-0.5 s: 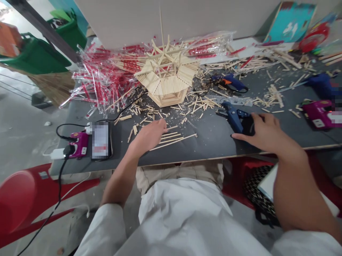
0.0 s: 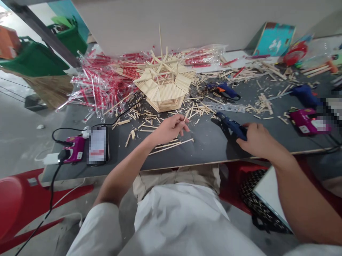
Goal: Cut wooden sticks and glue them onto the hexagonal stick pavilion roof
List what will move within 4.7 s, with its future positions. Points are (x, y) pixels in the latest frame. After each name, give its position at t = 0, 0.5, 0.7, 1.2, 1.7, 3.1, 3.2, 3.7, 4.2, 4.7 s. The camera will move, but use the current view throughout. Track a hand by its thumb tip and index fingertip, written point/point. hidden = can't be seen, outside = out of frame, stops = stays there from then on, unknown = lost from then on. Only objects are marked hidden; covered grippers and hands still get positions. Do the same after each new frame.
blue-handled cutting pliers: (234, 128) (204, 128) (193, 127) (187, 128) (185, 127) stops
thin wooden stick: (180, 122) (178, 118) (177, 115) (174, 116) stops
left hand: (185, 123)/(188, 124) (186, 113)/(189, 119) (182, 113)/(179, 124) (179, 114)/(176, 125) (178, 114)/(178, 123) (178, 114)/(177, 124) (178, 114)/(176, 124) (178, 114)/(177, 123) (177, 114)/(179, 120) (177, 115)/(181, 119)
right hand: (238, 137)/(246, 125) (202, 138)/(202, 136) (190, 138)/(190, 138) (184, 138)/(184, 135) (182, 137)/(184, 133) (184, 134)/(186, 141) stops

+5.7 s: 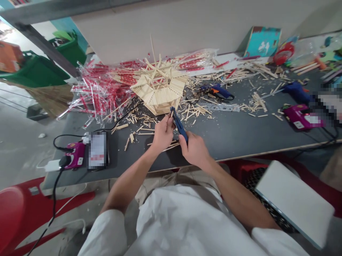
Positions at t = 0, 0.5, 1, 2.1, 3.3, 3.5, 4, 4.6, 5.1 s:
blue-handled cutting pliers: (180, 127) (190, 121) (215, 118) (217, 121) stops
thin wooden stick: (171, 116) (169, 114) (171, 117) (175, 124) (174, 122) (174, 123) (175, 124) (175, 124) (170, 125)
left hand: (173, 117)/(177, 119) (171, 117)/(176, 119) (171, 119)/(177, 121) (172, 127)/(177, 125) (167, 127)/(172, 125) (166, 127)/(172, 125) (167, 128)/(173, 126) (169, 128)/(174, 127) (162, 129)/(168, 128)
right hand: (179, 135)/(182, 139) (189, 131)/(193, 138) (211, 126)/(225, 121) (181, 124)/(181, 122) (178, 123)/(178, 127) (178, 124)/(179, 128) stops

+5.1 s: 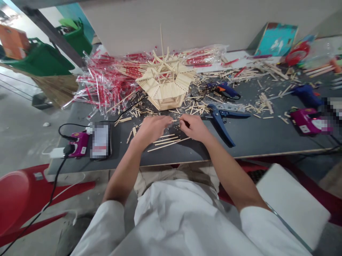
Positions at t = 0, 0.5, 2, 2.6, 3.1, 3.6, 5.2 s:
blue-handled cutting pliers: (221, 120) (221, 120) (221, 117) (201, 126) (185, 126) stops
thin wooden stick: (174, 121) (157, 127) (150, 123) stops
thin wooden stick: hidden (162, 136) (181, 119) (176, 114) stops
left hand: (165, 124)/(171, 123) (154, 130)/(157, 128) (180, 121)/(185, 124) (179, 113)/(182, 117) unknown
right hand: (182, 122)/(182, 126) (183, 119)/(181, 121) (220, 125)/(228, 111) (202, 129)/(205, 139) (187, 133)/(187, 140) (186, 135)/(183, 134) (186, 133)/(187, 140)

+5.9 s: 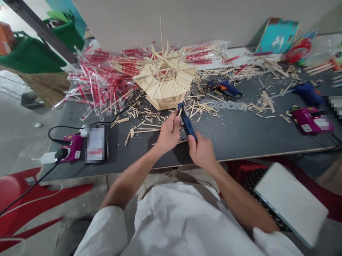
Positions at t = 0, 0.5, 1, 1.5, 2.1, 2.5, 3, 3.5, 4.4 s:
blue-handled cutting pliers: (188, 124) (188, 124) (191, 123) (230, 120) stops
thin wooden stick: (179, 114) (178, 115) (176, 117) (180, 121) (183, 126) (180, 124) (177, 119) stops
left hand: (182, 116)/(186, 114) (182, 115)/(179, 123) (183, 119)/(179, 128) (183, 122)/(184, 132) (185, 127)/(183, 137) (180, 124)/(179, 133) (176, 121)/(175, 129) (175, 122)/(176, 128) (174, 123)/(175, 127)
right hand: (189, 136)/(189, 140) (189, 135)/(191, 140) (198, 131)/(200, 137) (225, 127)/(239, 128) (192, 128)/(188, 124) (185, 120)/(182, 122) (182, 117)/(178, 117) (182, 120)/(180, 119) (182, 118)/(182, 119)

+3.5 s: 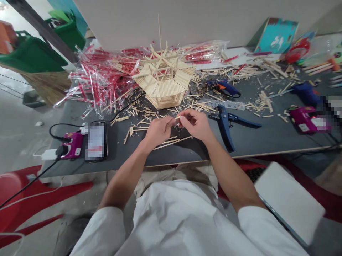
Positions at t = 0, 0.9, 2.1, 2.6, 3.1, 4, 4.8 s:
thin wooden stick: (176, 118) (177, 118) (176, 117) (177, 118) (176, 118) (154, 126) hidden
thin wooden stick: hidden hidden hidden hidden hidden (164, 140) (170, 134)
left hand: (173, 121)/(174, 127) (173, 121)/(174, 126) (173, 121)/(174, 125) (172, 122)/(174, 125) (170, 123)/(174, 125) (153, 134)/(155, 132) (163, 135)/(166, 135)
right hand: (180, 118)/(178, 118) (180, 116)/(180, 118) (180, 116)/(179, 118) (180, 117)/(180, 118) (181, 118)/(181, 119) (187, 112)/(184, 113) (220, 133)/(242, 116)

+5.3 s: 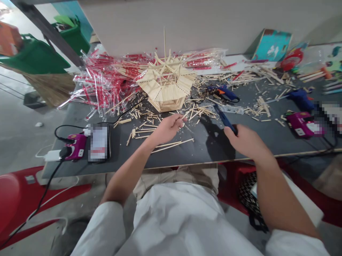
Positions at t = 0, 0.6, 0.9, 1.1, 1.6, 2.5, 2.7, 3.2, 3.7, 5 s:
blue-handled cutting pliers: (227, 122) (192, 126) (190, 125) (191, 125) (192, 125) (190, 123) (190, 123) (191, 122) (190, 121) (214, 114)
thin wooden stick: (180, 120) (179, 116) (179, 114) (180, 114) (182, 114) (182, 114) (182, 114) (183, 114) (182, 113) (183, 109)
left hand: (181, 120)/(186, 124) (182, 111)/(184, 119) (181, 113)/(182, 121) (182, 114)/(183, 123) (184, 116)/(183, 123) (183, 115)/(183, 123) (184, 114)/(183, 123) stops
right hand: (223, 129)/(227, 134) (195, 130)/(192, 138) (193, 133)/(189, 134) (193, 133)/(188, 132) (194, 133)/(189, 134) (191, 132)/(193, 141) (191, 132)/(192, 140) (191, 131)/(191, 139) (190, 130)/(191, 137) (212, 125)/(215, 130)

